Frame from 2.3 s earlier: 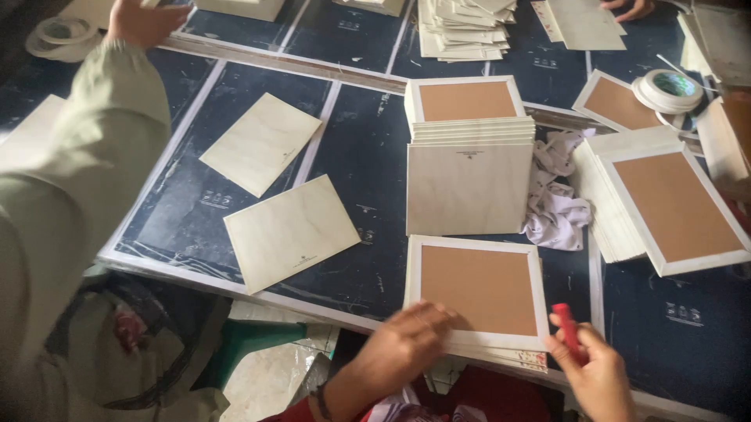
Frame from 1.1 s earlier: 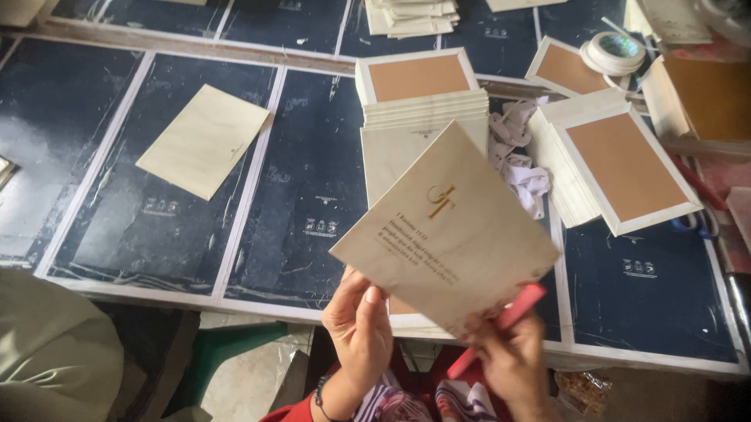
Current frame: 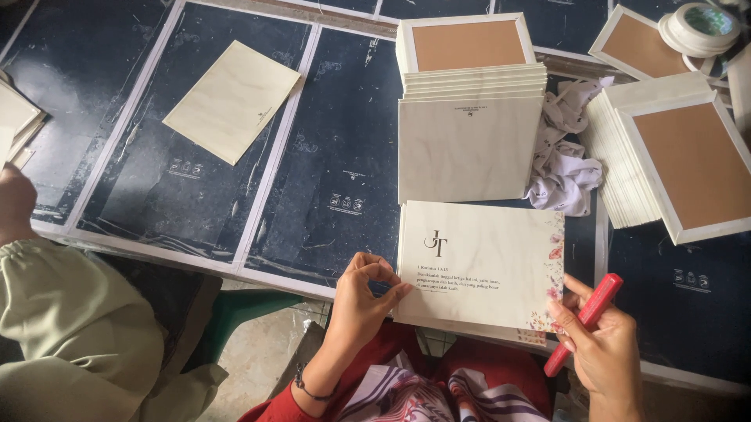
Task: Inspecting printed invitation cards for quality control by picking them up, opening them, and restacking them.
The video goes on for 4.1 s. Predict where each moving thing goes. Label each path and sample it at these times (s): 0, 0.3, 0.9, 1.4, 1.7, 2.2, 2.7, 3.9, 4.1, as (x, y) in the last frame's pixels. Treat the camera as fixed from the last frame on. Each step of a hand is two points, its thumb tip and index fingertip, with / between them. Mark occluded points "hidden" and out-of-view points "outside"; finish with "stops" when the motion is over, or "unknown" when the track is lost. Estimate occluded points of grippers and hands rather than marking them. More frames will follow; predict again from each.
red folding stick: (583, 322) (577, 321) (575, 316) (569, 315) (555, 308) (533, 300) (534, 297) (595, 316) (442, 263)
cream floral invitation card: (480, 266) (476, 267) (466, 266) (460, 266) (459, 269) (450, 268) (452, 269) (479, 267) (482, 234)
left hand: (409, 286)/(399, 287) (408, 287)/(398, 288) (403, 289)/(391, 289) (399, 290)/(390, 291) (395, 291)/(385, 292) (393, 282)/(374, 292) (389, 282)/(375, 290) (391, 265)/(404, 224) (426, 224)/(432, 192)
right hand: (552, 307)/(562, 277) (547, 305)/(556, 276) (539, 302)/(546, 290) (536, 302)/(544, 292) (531, 301)/(548, 306) (523, 305)/(524, 275) (532, 302)/(524, 273) (592, 322)/(601, 301) (460, 287)/(441, 242)

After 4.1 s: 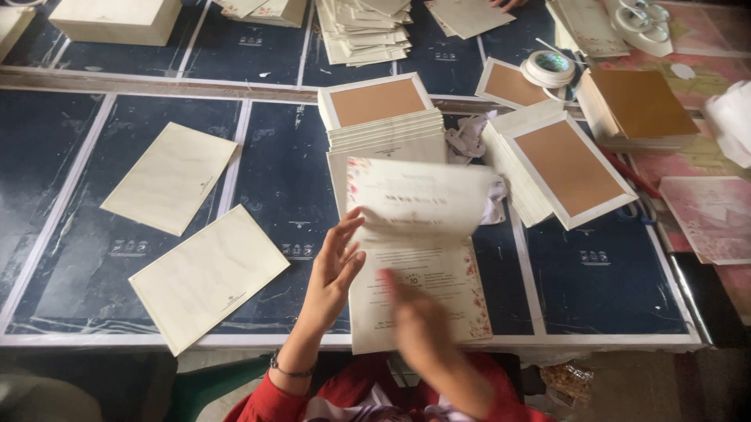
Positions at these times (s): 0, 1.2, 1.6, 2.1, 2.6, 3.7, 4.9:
red folding stick: (391, 287) (351, 264) (491, 299) (548, 324) (499, 319) (522, 308) (509, 323)
cream floral invitation card: (418, 253) (416, 291) (415, 293) hidden hidden hidden hidden
cream floral invitation card: (209, 277) (209, 277) (209, 277) (209, 277) (208, 275) (457, 234) (419, 288)
cover board with brown inner panel: (387, 151) (387, 151) (392, 182) (409, 290) (416, 291) (401, 316) hidden
left hand: (363, 252)/(364, 225) (346, 227)/(345, 216) (364, 187)/(357, 140) (388, 327)/(403, 317) (266, 283)/(253, 264) (314, 295)/(307, 260) (356, 324)/(353, 327)
right hand: (411, 306)/(385, 268) (362, 279)/(351, 250) (481, 264)/(482, 246) (530, 307)/(527, 284) (471, 346)/(486, 304) (493, 291)/(510, 310) (485, 308)/(490, 277)

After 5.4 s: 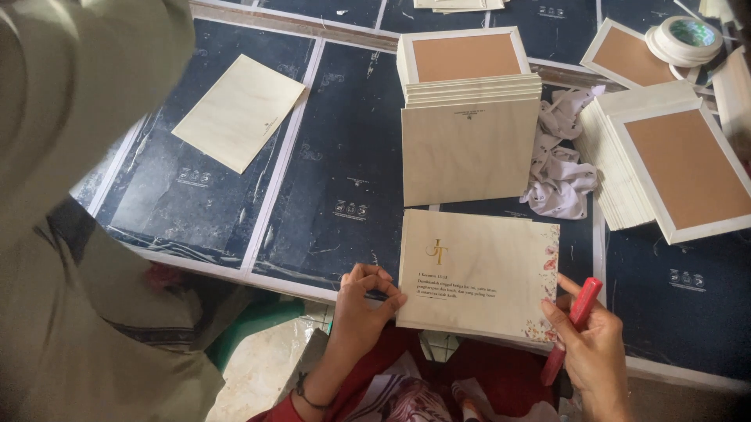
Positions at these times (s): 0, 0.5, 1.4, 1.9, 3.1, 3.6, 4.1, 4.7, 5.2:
red folding stick: (570, 331) (570, 330) (563, 327) (539, 305) (566, 327) (555, 327) (573, 352) stops
left hand: (404, 296)/(400, 298) (402, 295)/(395, 300) (394, 298)/(388, 301) (388, 298)/(379, 301) (411, 308)/(403, 278) (408, 312)/(401, 281) (403, 309)/(402, 282) (408, 322)/(409, 273) (406, 315)/(416, 288)
right hand: (547, 305)/(558, 275) (545, 307)/(556, 282) (535, 307)/(543, 295) (535, 306)/(531, 278) (544, 320)/(534, 303) (539, 334)/(541, 330) (558, 331)/(550, 313) (553, 340)/(545, 311) (554, 348)/(548, 315)

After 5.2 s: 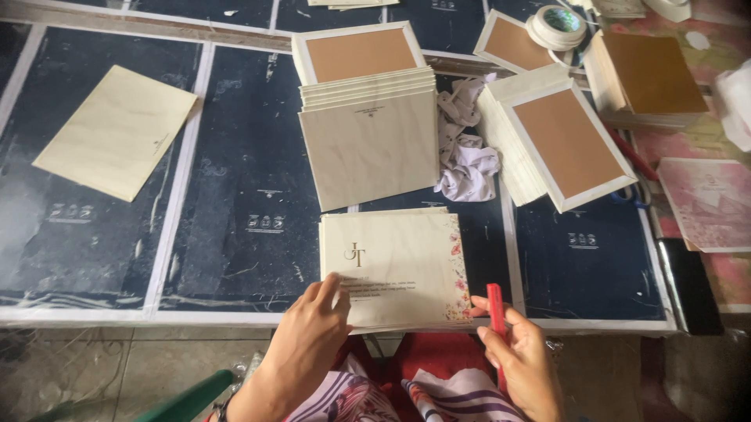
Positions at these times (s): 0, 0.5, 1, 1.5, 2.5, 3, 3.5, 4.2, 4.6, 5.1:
red folding stick: (499, 334) (526, 346) (524, 346) (531, 344) (359, 262) (403, 263) (478, 273) (498, 295) (500, 294) (486, 282)
cream floral invitation card: (395, 271) (397, 269) (397, 269) (400, 267) (399, 235) (397, 275) (398, 274) (398, 274) (398, 274) hidden
cover board with brown inner panel: (371, 151) (371, 151) (371, 151) (371, 151) (371, 151) (371, 151) (371, 151) (383, 157) (404, 173) (400, 269)
left hand: (337, 325)/(343, 296) (320, 312)/(336, 321) (319, 305)/(334, 319) (347, 293)/(350, 294) (339, 206)/(344, 204) (339, 293)/(343, 262) (342, 229)/(338, 212) (333, 136)/(349, 109) (374, 150)/(370, 166) (366, 316)/(323, 269)
right hand: (479, 330)/(472, 299) (512, 325)/(505, 300) (511, 327)/(503, 302) (524, 315)/(527, 293) (369, 271)/(354, 247) (407, 246)/(391, 217) (469, 233)/(470, 217) (503, 260)/(504, 249) (505, 258)/(501, 251) (465, 286)/(468, 271)

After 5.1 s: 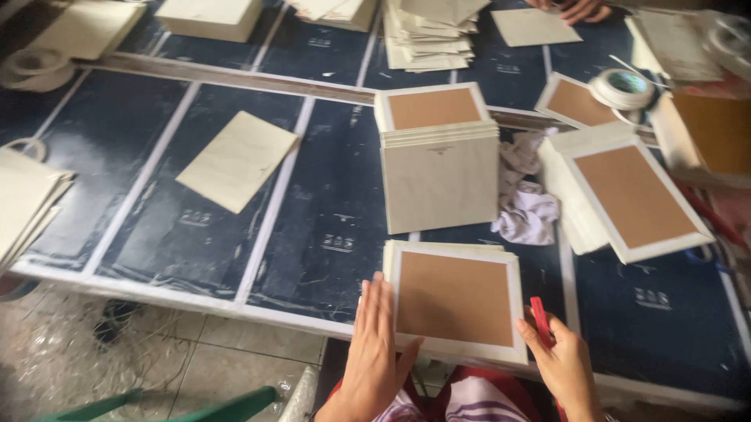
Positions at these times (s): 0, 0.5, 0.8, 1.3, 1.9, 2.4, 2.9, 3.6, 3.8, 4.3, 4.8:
red folding stick: (542, 325) (565, 320) (574, 324) (575, 318) (525, 361) (575, 359) (556, 360) (553, 359) (554, 358) (551, 351) (545, 345)
cream floral invitation card: (237, 161) (237, 161) (236, 168) (249, 166) (434, 262) (478, 293) (459, 302) (461, 302) (461, 301) (449, 303) (447, 305)
left hand: (421, 337)/(388, 286) (341, 253)/(351, 257) (261, 142)/(258, 134) (214, 180)/(206, 181) (424, 298)/(429, 278) (398, 313)/(390, 315) (396, 320)/(387, 322) (396, 321)/(387, 323) (394, 322)/(386, 322) (387, 324)/(380, 330) (387, 325)/(374, 331)
right hand: (520, 325)/(524, 312) (538, 321)/(530, 318) (546, 323)/(537, 313) (551, 315)/(538, 311) (521, 320)/(509, 312) (546, 334)/(551, 318) (528, 334)/(534, 312) (527, 334)/(531, 312) (526, 332)/(532, 311) (516, 332)/(523, 321) (513, 334)/(521, 326)

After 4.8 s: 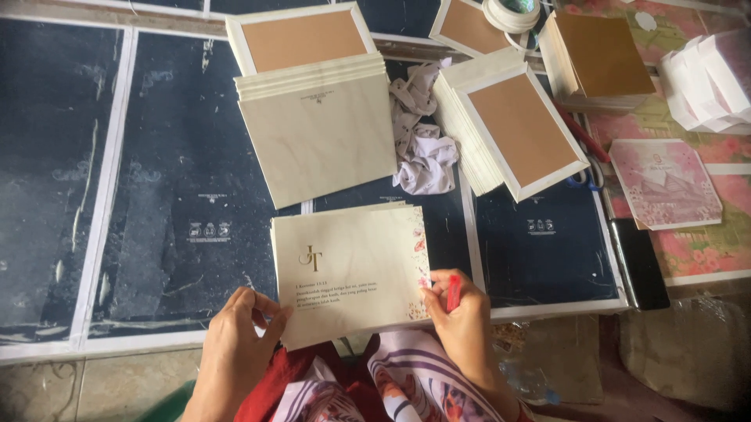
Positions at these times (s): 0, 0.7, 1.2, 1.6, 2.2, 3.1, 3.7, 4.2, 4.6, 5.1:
red folding stick: (453, 295) (430, 296) (450, 299) (450, 312) (462, 315) (381, 244) (340, 244) (467, 278) (309, 220) (463, 235)
cream floral invitation card: (352, 274) (342, 277) (357, 272) (363, 267) (358, 264) (354, 214) (353, 224) (358, 265) stops
left hand: (287, 311)/(273, 320) (290, 303)/(266, 318) (304, 309)/(284, 281) (305, 325)/(288, 284) (304, 340)/(289, 297) (303, 235)/(316, 214) (243, 224)/(250, 193) (285, 274)/(294, 246) (288, 276)/(290, 251) (299, 150)/(283, 88)
right hand: (422, 291)/(430, 281) (415, 292)/(413, 270) (429, 304)/(427, 264) (428, 314)/(434, 277) (434, 316)/(427, 288) (388, 254)/(381, 229) (335, 235)/(338, 287) (465, 235)/(465, 215) (308, 229)/(304, 211) (469, 253)/(465, 227)

